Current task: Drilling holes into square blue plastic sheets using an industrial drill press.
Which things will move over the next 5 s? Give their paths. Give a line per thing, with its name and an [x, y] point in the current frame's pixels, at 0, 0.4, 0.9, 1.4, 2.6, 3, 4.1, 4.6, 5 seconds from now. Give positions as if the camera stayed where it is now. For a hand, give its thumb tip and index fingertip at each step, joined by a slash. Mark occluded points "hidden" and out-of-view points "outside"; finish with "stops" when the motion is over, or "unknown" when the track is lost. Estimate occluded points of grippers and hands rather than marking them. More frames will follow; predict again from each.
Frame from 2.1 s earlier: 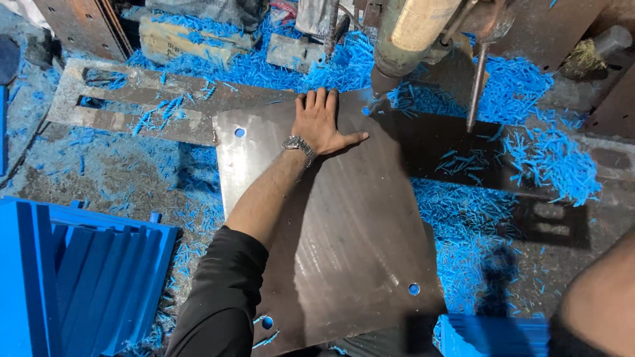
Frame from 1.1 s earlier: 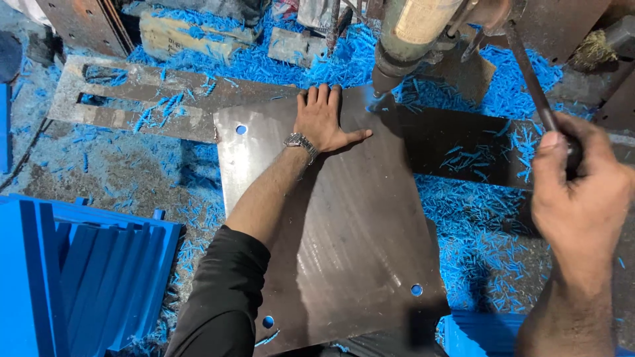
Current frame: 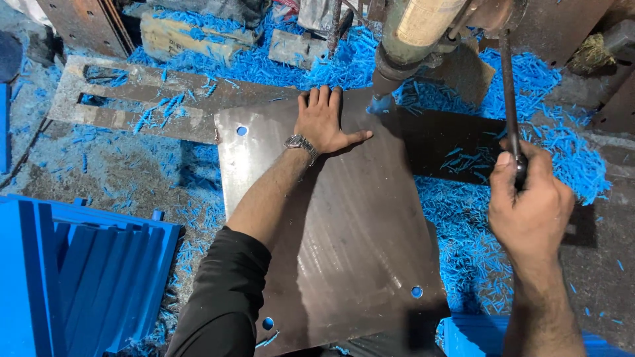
drill press feed lever with black knob: [510, 99] [508, 98] [503, 101] [498, 101] [491, 95] [486, 99] [479, 98] [477, 89] [476, 89]
right hand: [506, 160]/[515, 145] [501, 162]/[512, 148] [494, 163]/[504, 149] [486, 163]/[495, 153] [471, 156]/[480, 151] [463, 153]/[474, 152] [452, 145]/[466, 144] [447, 140]/[465, 138] [445, 136]/[461, 134]

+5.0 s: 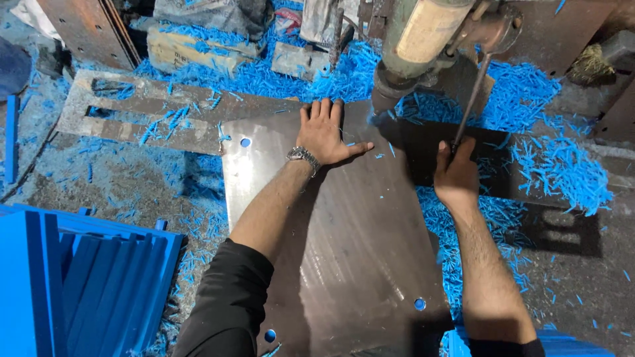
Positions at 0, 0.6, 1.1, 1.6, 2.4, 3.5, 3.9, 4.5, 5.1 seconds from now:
drill press feed lever with black knob: [472, 101] [469, 97] [468, 92] [469, 89] [462, 78] [457, 66] [459, 65] [459, 59] [462, 57]
right hand: [443, 147]/[458, 144] [440, 136]/[456, 131] [441, 124]/[454, 121] [437, 117]/[457, 113] [436, 103]/[460, 97] [437, 81]/[464, 70] [439, 78]/[466, 62] [442, 76]/[462, 51] [468, 53]/[459, 43]

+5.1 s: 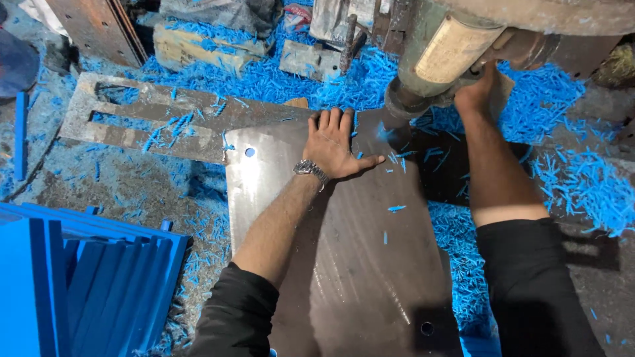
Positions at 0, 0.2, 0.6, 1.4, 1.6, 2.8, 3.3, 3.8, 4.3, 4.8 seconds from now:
square metal template plate with blue plastic sheets under it: [334, 245] [334, 244] [334, 245] [336, 245] [335, 243] [333, 244] [331, 247] [332, 250] [323, 253] [281, 245]
drill press feed lever with black knob: [484, 65] [484, 66] [486, 64] [483, 66] [481, 65] [483, 65] [481, 79] [512, 123] [506, 140] [506, 140]
left hand: [382, 163]/[349, 112] [383, 162]/[348, 109] [383, 163]/[351, 112] [383, 163]/[352, 113] [381, 164]/[351, 114] [379, 165]/[348, 115] [378, 167]/[343, 115] [374, 170]/[347, 120] outside/[310, 347] outside/[199, 326]
right hand: [491, 62]/[481, 51] [473, 66]/[477, 52] [457, 58]/[466, 41] [460, 68]/[467, 66] [466, 79]/[479, 75] [503, 35]/[469, 35] [456, 104]/[465, 104] outside [421, 260]/[431, 257] [361, 289]/[385, 298]

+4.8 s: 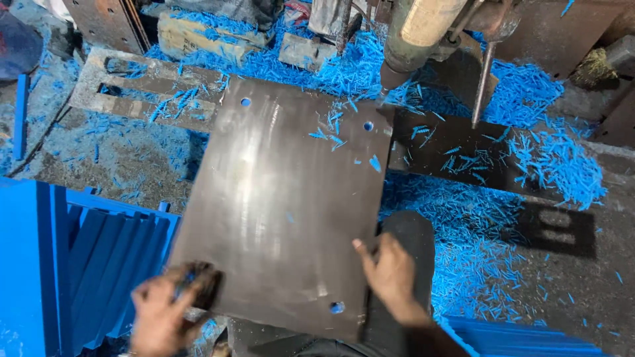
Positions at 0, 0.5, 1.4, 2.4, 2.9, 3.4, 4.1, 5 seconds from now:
square metal template plate with blue plastic sheets under it: [285, 203] [245, 196] [257, 206] [257, 206] [257, 205] [277, 233] [314, 207] [315, 203]
left hand: [205, 321]/[207, 273] [152, 261]/[139, 257] [151, 240]/[146, 238] [150, 240]/[144, 235] [143, 229]/[139, 232] [158, 242]/[161, 238] [204, 198]/[205, 195] [206, 193]/[203, 191]
right hand: [358, 244]/[380, 253] [347, 189]/[356, 169] [359, 184]/[368, 164] [423, 160]/[440, 152] [359, 228]/[370, 205] [381, 302]/[393, 255] [422, 275]/[429, 240] [422, 267]/[429, 235]

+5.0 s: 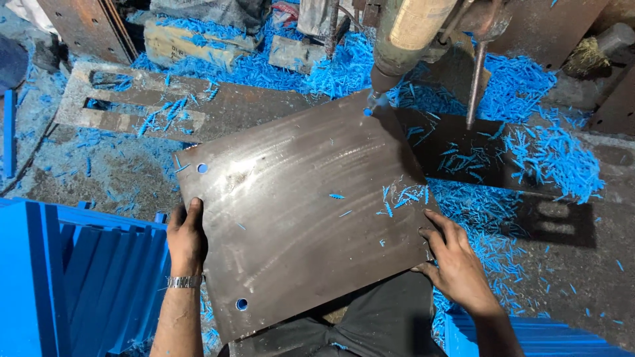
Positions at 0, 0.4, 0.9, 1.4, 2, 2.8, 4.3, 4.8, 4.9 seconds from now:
drill press feed lever with black knob: [476, 85] [476, 85] [473, 76] [469, 66] [510, 93] [496, 101] [482, 103] [479, 102] [478, 106]
left hand: [195, 203]/[192, 201] [194, 201]/[193, 202] [340, 140]/[317, 102] [366, 138]/[330, 95] stops

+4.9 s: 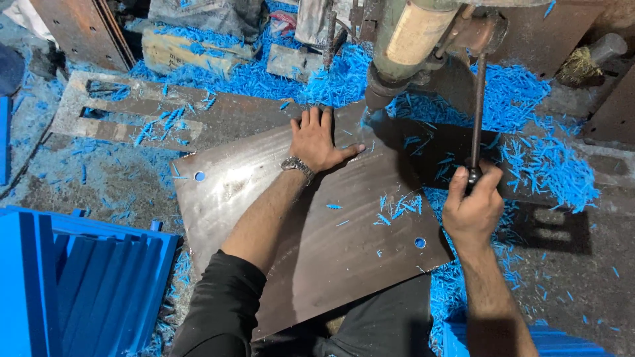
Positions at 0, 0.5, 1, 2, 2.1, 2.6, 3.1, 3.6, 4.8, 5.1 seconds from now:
drill press feed lever with black knob: [478, 113] [476, 105] [472, 106] [462, 104] [460, 103] [458, 98] [453, 93] [450, 87] [446, 76] [442, 74]
right hand: [459, 168]/[475, 164] [455, 165]/[471, 161] [448, 162]/[465, 159] [436, 149]/[466, 148] [434, 147]/[465, 146] [430, 140]/[455, 145] [425, 128]/[449, 133] [424, 118]/[448, 124] [424, 97]/[448, 98] [425, 87]/[443, 94]

